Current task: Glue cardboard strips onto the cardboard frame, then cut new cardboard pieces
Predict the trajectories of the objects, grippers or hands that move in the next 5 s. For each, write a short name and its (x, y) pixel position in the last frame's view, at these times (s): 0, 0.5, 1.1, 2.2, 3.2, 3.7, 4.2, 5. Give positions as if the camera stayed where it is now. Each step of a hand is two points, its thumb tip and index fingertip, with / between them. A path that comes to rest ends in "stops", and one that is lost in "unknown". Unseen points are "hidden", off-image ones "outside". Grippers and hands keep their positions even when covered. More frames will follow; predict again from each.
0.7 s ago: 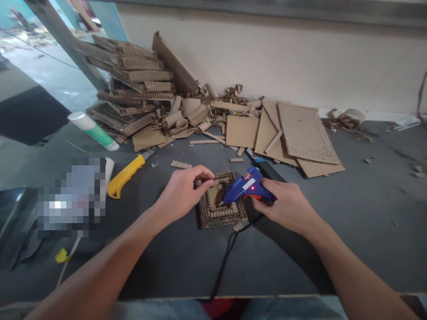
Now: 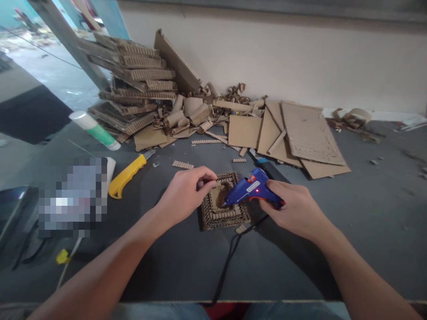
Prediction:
blue hot glue gun: (252, 188) (255, 188) (262, 183) (271, 179) (272, 176) (271, 176) (268, 179) (262, 189)
long corrugated cardboard strip: (183, 165) (183, 165) (183, 165) (183, 165) (183, 165) (183, 165) (185, 166) (192, 165)
short cardboard strip: (218, 184) (220, 185) (223, 193) (224, 204) (223, 207) stops
left hand: (215, 183)/(215, 182) (215, 183)/(216, 183) (223, 188)/(219, 189) (224, 204)/(222, 202) (223, 203)/(222, 191) (226, 207)/(223, 193) (182, 164)/(189, 161) (194, 166)/(194, 161)
right hand: (265, 195)/(264, 197) (268, 195)/(270, 200) (262, 194)/(272, 193) (267, 193)/(284, 198) (267, 189)/(289, 195) (266, 189)/(288, 195) (263, 191)/(284, 196) (260, 199)/(278, 203)

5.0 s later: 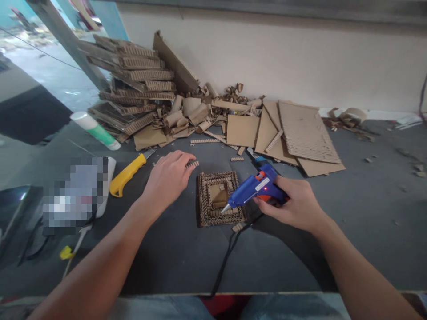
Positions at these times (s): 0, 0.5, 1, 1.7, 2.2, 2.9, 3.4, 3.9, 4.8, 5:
blue hot glue gun: (258, 187) (256, 184) (252, 182) (247, 182) stops
short corrugated cardboard strip: (237, 159) (237, 159) (231, 160) (207, 162) (209, 168) (214, 172) (215, 173) (216, 177) (214, 180) (214, 177)
left hand: (192, 165)/(193, 160) (232, 154)/(235, 156) (228, 157)/(228, 162) (208, 162)/(208, 158) (211, 166)/(218, 162) (216, 172)/(219, 165) (217, 173)/(219, 164) (218, 177)/(217, 172) (217, 178)/(214, 174) (216, 176)/(214, 172)
right hand: (257, 196)/(274, 199) (259, 193)/(270, 194) (258, 191)/(267, 193) (252, 191)/(259, 193) (254, 190)/(255, 189) (253, 191)/(254, 189) (253, 192)/(254, 189) (254, 191)/(256, 189) (253, 190)/(262, 193) (254, 190)/(256, 189)

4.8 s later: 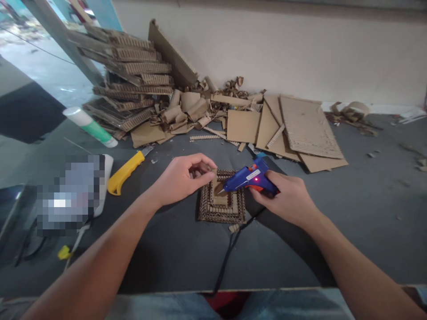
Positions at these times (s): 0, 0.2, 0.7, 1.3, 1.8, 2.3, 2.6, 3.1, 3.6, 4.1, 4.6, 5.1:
blue hot glue gun: (252, 177) (250, 179) (250, 177) (253, 172) (263, 169) (275, 170) (279, 166) (278, 167) (279, 167) (279, 166) (278, 166) (282, 163)
short corrugated cardboard strip: (215, 177) (214, 173) (216, 175) (216, 177) (219, 189) (222, 188) (223, 185) (224, 186) (227, 191) stops
left hand: (217, 175)/(215, 171) (217, 172)/(214, 168) (218, 173)/(216, 169) (219, 174)/(217, 170) (220, 185)/(218, 186) (219, 181)/(220, 183) (224, 188)/(222, 181) (227, 190)/(223, 185) (227, 189)/(222, 190) (222, 186)/(222, 188) (224, 188)/(223, 191) (222, 190)/(225, 191)
right hand: (254, 186)/(264, 189) (255, 186)/(257, 186) (258, 185)/(257, 182) (257, 182)/(260, 181) (260, 179)/(277, 185) (267, 180)/(282, 185) (269, 176)/(284, 180) (269, 177)/(282, 180) (269, 177)/(283, 181) (268, 177)/(283, 181) (267, 177)/(278, 176) (270, 174)/(284, 178)

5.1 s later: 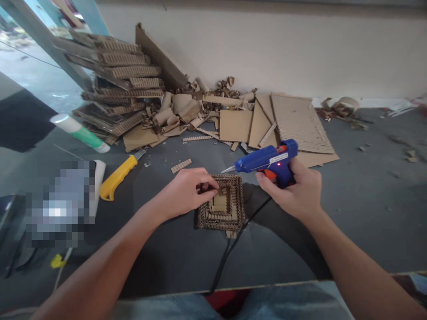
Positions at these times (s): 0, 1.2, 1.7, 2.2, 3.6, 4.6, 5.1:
blue hot glue gun: (272, 162) (273, 162) (274, 159) (278, 159) (269, 158) (253, 166) (265, 155)
square layered cardboard frame: (221, 203) (221, 203) (219, 204) (211, 201) stops
long corrugated cardboard strip: (181, 165) (181, 165) (181, 165) hidden (196, 167) (225, 192) (207, 183)
short corrugated cardboard strip: (222, 190) (211, 188) stops
left hand: (215, 191)/(218, 192) (217, 199)/(216, 194) (211, 183)/(216, 177) (190, 165)/(195, 161) (203, 167)/(201, 167) (229, 196)/(226, 194) (201, 170)/(201, 170)
right hand: (261, 173)/(274, 176) (261, 173)/(275, 176) (260, 171)/(270, 168) (264, 170)/(275, 165) (258, 172)/(265, 171) (234, 191)/(242, 187) (254, 168)/(261, 177)

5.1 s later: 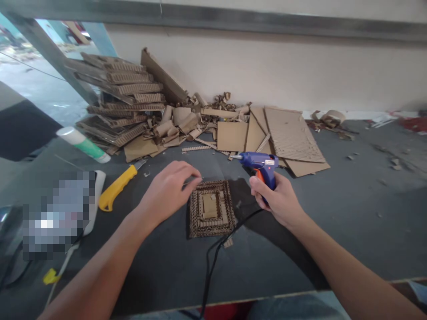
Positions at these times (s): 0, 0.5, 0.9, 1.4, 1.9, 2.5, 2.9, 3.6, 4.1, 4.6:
blue hot glue gun: (261, 165) (264, 163) (268, 162) (290, 157) (261, 167) (254, 174) (249, 179) (249, 180) (247, 184) (246, 185)
square layered cardboard frame: (211, 209) (211, 209) (211, 209) (206, 205) (203, 196) (208, 198) (220, 206) (220, 217) stops
long corrugated cardboard strip: (207, 192) (192, 185) (192, 185) (192, 185) (192, 185) hidden hidden hidden hidden hidden
small corrugated cardboard piece: (228, 243) (228, 243) (233, 243) hidden hidden (197, 173) hidden hidden hidden hidden
left hand: (200, 179)/(200, 180) (230, 238)/(236, 239) (234, 237)/(236, 237) (241, 237)/(233, 236) (224, 205)/(224, 212) (199, 172)/(198, 170) (205, 176)/(206, 175) (214, 187)/(220, 185) stops
right hand: (250, 177)/(257, 186) (253, 174)/(261, 183) (255, 172)/(264, 182) (276, 161)/(283, 176) (253, 177)/(260, 185) (248, 185)/(258, 189) (246, 190)/(257, 182) (258, 188)/(256, 180) (256, 189)/(252, 183) (256, 190)/(251, 184)

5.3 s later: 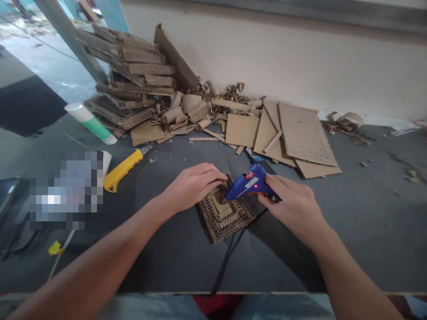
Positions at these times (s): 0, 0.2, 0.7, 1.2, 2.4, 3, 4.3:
blue hot glue gun: (252, 183) (252, 184) (252, 186) (252, 186) (276, 165) stops
left hand: (220, 183)/(227, 180) (221, 183)/(227, 181) (220, 181)/(225, 177) (220, 181)/(225, 179) (225, 200)/(225, 202) (225, 210)/(227, 209) (226, 223)/(230, 207)
right hand: (264, 188)/(257, 179) (266, 189)/(257, 179) (268, 189)/(257, 181) (268, 189)/(257, 181) (263, 174)/(269, 177) (262, 175)/(268, 175) (262, 176)/(267, 174)

